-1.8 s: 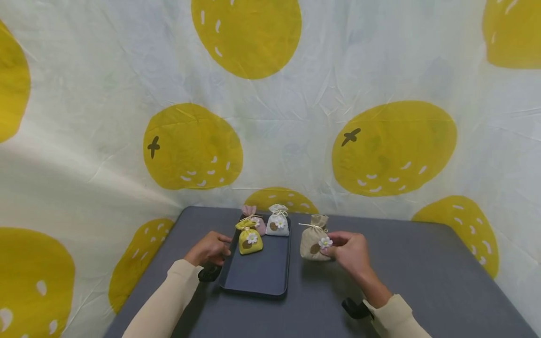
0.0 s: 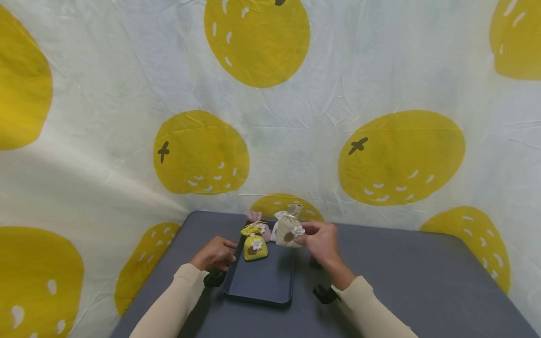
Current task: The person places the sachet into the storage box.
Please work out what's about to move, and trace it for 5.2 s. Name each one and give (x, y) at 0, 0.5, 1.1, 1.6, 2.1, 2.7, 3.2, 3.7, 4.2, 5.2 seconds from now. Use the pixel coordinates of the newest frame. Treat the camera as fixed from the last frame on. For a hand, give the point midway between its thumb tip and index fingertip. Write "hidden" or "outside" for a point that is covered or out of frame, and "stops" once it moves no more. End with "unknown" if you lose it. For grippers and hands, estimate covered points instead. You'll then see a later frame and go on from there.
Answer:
beige drawstring sachet: (288, 229) (284, 227) (281, 225) (281, 226) (281, 227) (281, 232) (280, 236) (280, 243) stops
right hand: (303, 233) (297, 230) (294, 227) (293, 228) (293, 231) (293, 234) (292, 237) (297, 239) (324, 236) (337, 254)

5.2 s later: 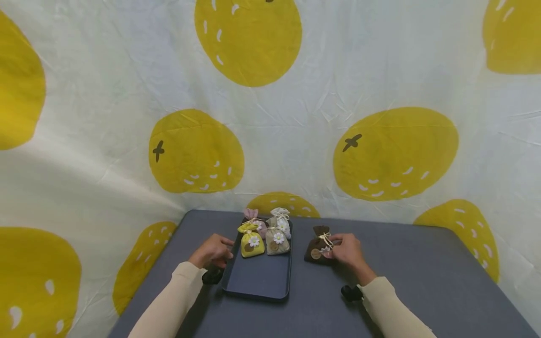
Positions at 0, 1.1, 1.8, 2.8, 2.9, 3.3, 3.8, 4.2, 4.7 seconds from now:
dark brown drawstring sachet: (320, 247) (306, 237) (288, 237) (268, 235) (266, 234) (261, 234) (260, 235) (259, 236) hidden
right hand: (333, 249) (317, 238) (301, 238) (281, 235) (279, 235) (275, 234) (273, 236) (272, 237) unknown

